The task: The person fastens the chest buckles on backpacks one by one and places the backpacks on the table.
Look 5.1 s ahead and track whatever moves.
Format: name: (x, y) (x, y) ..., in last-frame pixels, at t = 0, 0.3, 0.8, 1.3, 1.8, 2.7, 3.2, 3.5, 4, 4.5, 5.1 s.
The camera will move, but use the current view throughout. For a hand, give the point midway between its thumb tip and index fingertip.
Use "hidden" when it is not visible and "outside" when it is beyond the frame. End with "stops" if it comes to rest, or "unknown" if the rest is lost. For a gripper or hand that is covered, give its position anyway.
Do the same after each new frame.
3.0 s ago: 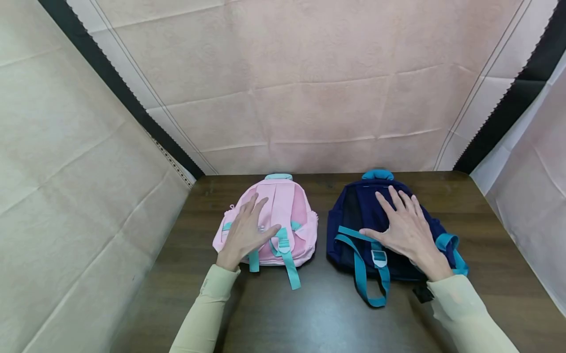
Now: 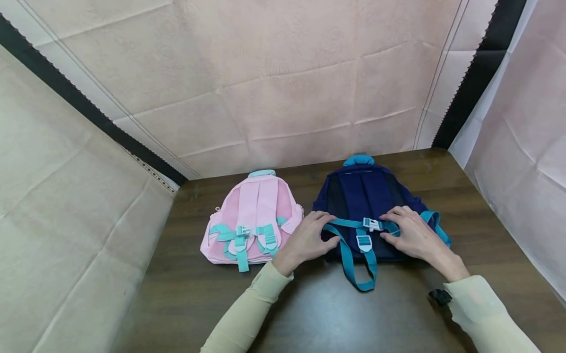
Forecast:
left hand: (336, 229) (346, 228) (360, 224) (366, 223) (369, 223) (368, 224) (366, 224) stops

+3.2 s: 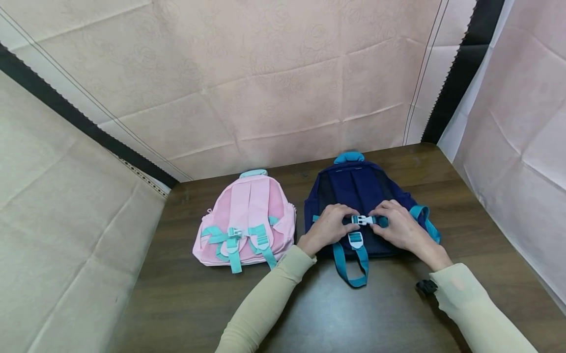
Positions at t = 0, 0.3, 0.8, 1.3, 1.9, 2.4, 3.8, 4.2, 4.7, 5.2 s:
left hand: (357, 221) (356, 221) (356, 220) (356, 219) (355, 218) (356, 218) (357, 219) (357, 220) (353, 220) (341, 223)

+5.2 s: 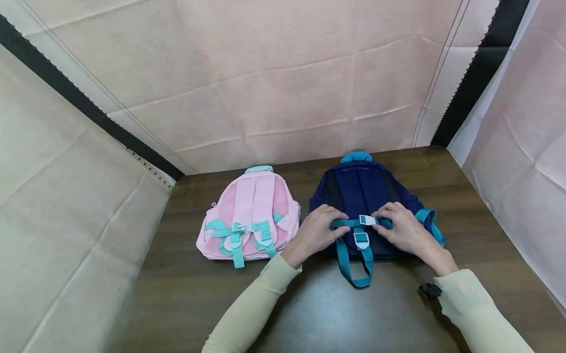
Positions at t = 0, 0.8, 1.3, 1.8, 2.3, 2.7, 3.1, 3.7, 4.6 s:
left hand: (346, 224) (323, 227) (303, 226) (283, 226) (269, 224) (259, 225) (250, 224) (244, 226) (238, 227)
right hand: (371, 222) (363, 218) (348, 216) (320, 218) (300, 217) (290, 221) (278, 222) (260, 227) (248, 227)

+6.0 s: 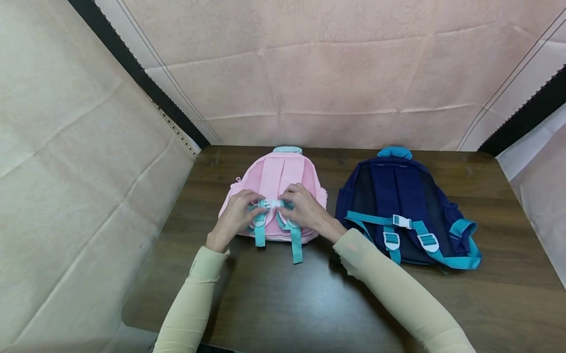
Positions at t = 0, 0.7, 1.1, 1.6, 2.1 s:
right hand: (276, 205) (275, 205) (274, 205) (275, 206) (291, 206)

